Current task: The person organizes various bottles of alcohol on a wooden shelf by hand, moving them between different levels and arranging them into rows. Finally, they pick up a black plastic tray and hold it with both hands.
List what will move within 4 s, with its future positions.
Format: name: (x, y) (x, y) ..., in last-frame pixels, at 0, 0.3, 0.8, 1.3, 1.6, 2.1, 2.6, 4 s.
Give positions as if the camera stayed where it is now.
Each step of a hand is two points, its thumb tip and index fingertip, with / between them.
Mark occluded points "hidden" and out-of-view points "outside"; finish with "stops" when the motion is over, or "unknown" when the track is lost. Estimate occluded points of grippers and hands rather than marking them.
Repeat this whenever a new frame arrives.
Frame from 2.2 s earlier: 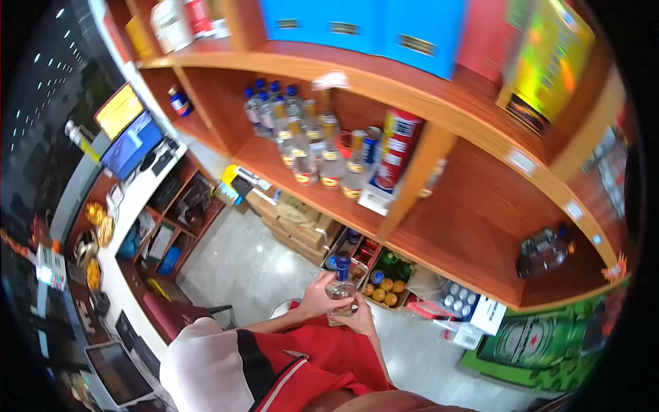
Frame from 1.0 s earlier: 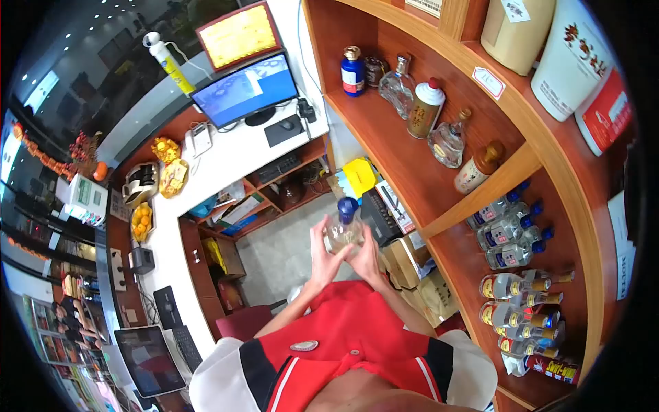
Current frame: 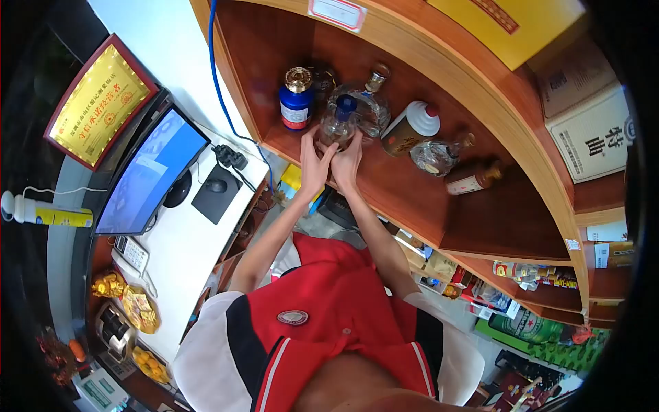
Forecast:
small glass liquor bottle with dark blue cap: (338, 124) (332, 112) stops
left hand: (335, 146)/(318, 127) (326, 135)/(312, 123) (318, 136)/(308, 127) (372, 216)/(373, 214) (428, 303)/(427, 304) (459, 340)/(457, 341) (504, 336)/(502, 337) (556, 295)/(555, 293)
right hand: (321, 142)/(351, 126) (318, 130)/(347, 115) (324, 138)/(357, 126) (395, 274)/(398, 273) (417, 328)/(418, 329) (435, 356)/(434, 357) (479, 350)/(477, 351) (524, 320)/(522, 317)

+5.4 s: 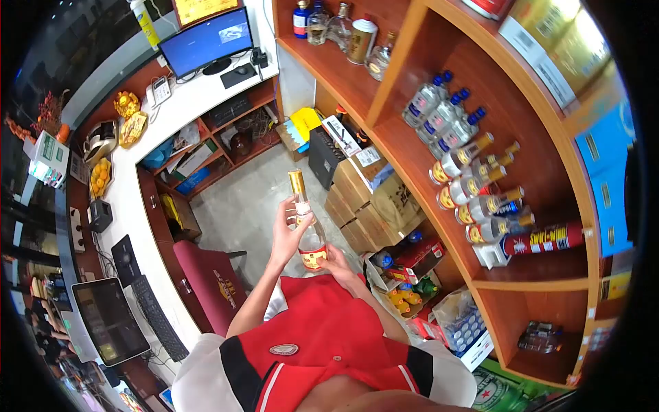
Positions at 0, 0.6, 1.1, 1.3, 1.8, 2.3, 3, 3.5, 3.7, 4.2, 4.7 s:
tall clear bottle with gold cap and yellow label: (308, 229) (293, 99) (326, 46) (329, 39) (332, 29) stops
left hand: (312, 217)/(295, 196) (299, 98)/(288, 86) (323, 46)/(322, 31) (324, 40)/(324, 25) (321, 34)/(318, 21) (310, 43)/(310, 36) (356, 203)/(358, 205) (399, 297)/(398, 299) (433, 323)/(432, 325) (503, 351)/(505, 350) (540, 357)/(556, 341)
right hand: (315, 259)/(313, 245) (288, 130)/(302, 110) (313, 66)/(332, 57) (316, 57)/(335, 50) (327, 43)/(336, 37) (316, 53)/(331, 50) (341, 224)/(343, 228) (374, 294)/(373, 297) (400, 320)/(397, 323) (466, 352)/(461, 348) (495, 365)/(489, 361)

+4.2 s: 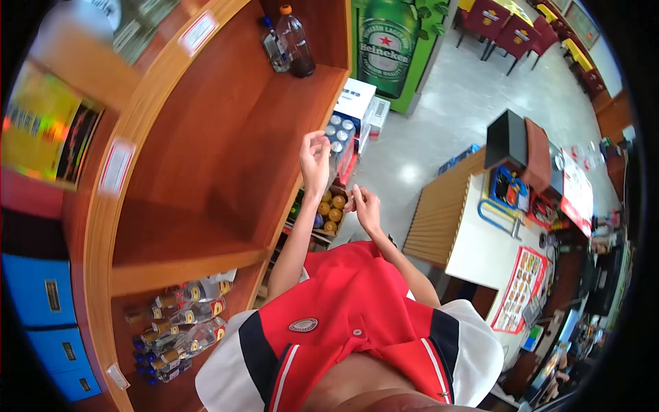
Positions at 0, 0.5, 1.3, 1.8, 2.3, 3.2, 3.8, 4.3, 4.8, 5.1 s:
plastic bottle with orange cap and dark liquid: (295, 44) (288, 49) (321, 180) (319, 327) (312, 403) (184, 410) (168, 392) (171, 402) hidden hidden
left hand: (326, 140)/(323, 134) (311, 31)/(277, 21) (347, 172)/(297, 186) (337, 354)/(304, 374) outside (196, 411)/outside (184, 394)/(169, 393) outside (317, 355)/(315, 352) (337, 304)/(335, 299)
right hand: (350, 189)/(348, 195) (351, 108)/(348, 120) (345, 173)/(339, 184) (331, 317)/(337, 320) (312, 391)/(320, 387) outside/(215, 409) (220, 411)/(206, 400) (251, 401)/(247, 395) (326, 353)/(324, 349) (347, 311)/(345, 309)

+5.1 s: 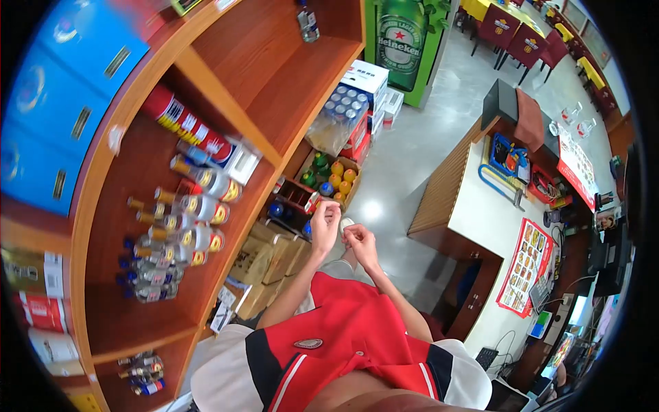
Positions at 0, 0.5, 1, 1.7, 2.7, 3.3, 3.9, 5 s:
flat clear bottle with blue cap and blue label: (308, 23) (308, 23) (304, 20) (324, 26) (358, 205) (355, 336) (225, 390) (145, 337)
left hand: (338, 209)/(337, 205) (334, 66)/(328, 62) (317, 14)/(296, 9) (317, 9)/(304, 10) (367, 189)/(344, 212) (353, 341)/(352, 360) (218, 391)/(218, 402) (147, 340)/(134, 337)
right hand: (347, 230)/(345, 230) (363, 127)/(361, 128) (348, 62)/(345, 65) (344, 39)/(340, 44) (370, 184)/(366, 196) (377, 311)/(354, 317) (250, 381)/(230, 373) (164, 342)/(154, 327)

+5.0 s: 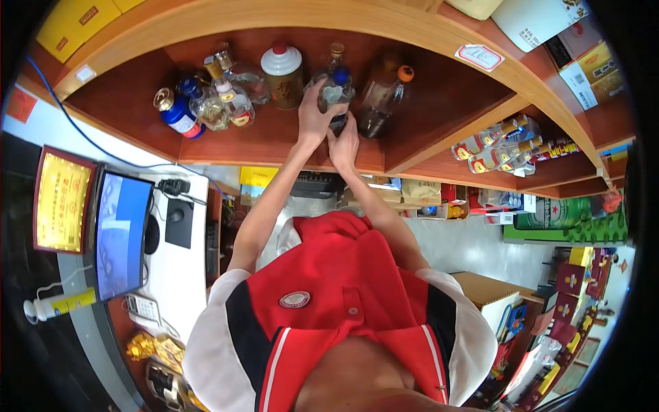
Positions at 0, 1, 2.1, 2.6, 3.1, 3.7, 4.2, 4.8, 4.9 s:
flat clear bottle with blue cap and blue label: (335, 99) (355, 99) hidden hidden hidden hidden hidden hidden hidden
tall clear bottle with gold cap and yellow label: (517, 158) (517, 158) (517, 158) (517, 158) (517, 158) (520, 157) (515, 202) (553, 192) (557, 187)
left hand: (344, 107)/(325, 80) (403, 209)/(402, 206) (525, 243)/(522, 244) (540, 217)/(539, 218) (528, 212)/(528, 209) (541, 154)/(535, 146) (542, 198)/(540, 195) (572, 196)/(569, 191) (574, 192)/(570, 185)
right hand: (325, 127)/(348, 108) (397, 224)/(397, 224) (533, 245)/(523, 246) (545, 219)/(539, 222) (536, 222)/(532, 228) (513, 211)/(510, 214) (518, 231)/(529, 205) (545, 203)/(553, 198) (549, 196)/(557, 192)

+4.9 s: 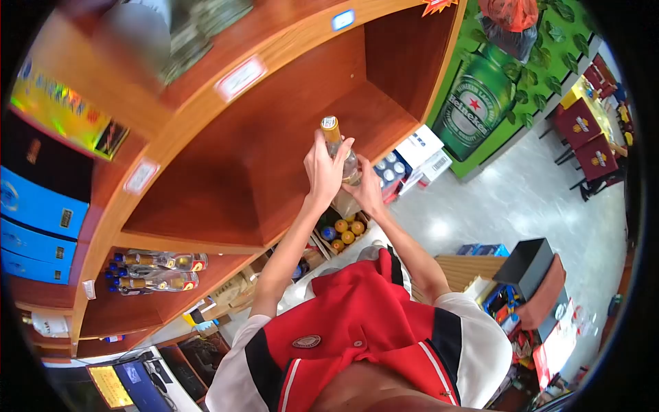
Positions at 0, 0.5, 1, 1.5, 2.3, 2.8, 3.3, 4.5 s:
tall clear bottle with gold cap and yellow label: (342, 156) (359, 94) (367, 73) stops
tall clear bottle with gold cap and yellow label: (179, 257) (179, 257) (179, 257) (179, 257) (179, 257) (179, 257) (177, 249) (348, 172)
left hand: (352, 140)/(333, 140) (370, 76)/(352, 75) (376, 55)/(361, 49) (375, 57)/(357, 47) (343, 230)/(341, 228) (171, 271)/(155, 275) (165, 263)/(156, 265) (355, 181)/(333, 160)
right hand: (340, 183)/(356, 155) (360, 120)/(372, 96) (366, 95)/(379, 89) (367, 94)/(378, 91) (365, 98)/(377, 96) (248, 305)/(244, 296) (188, 272)/(185, 251) (347, 198)/(356, 163)

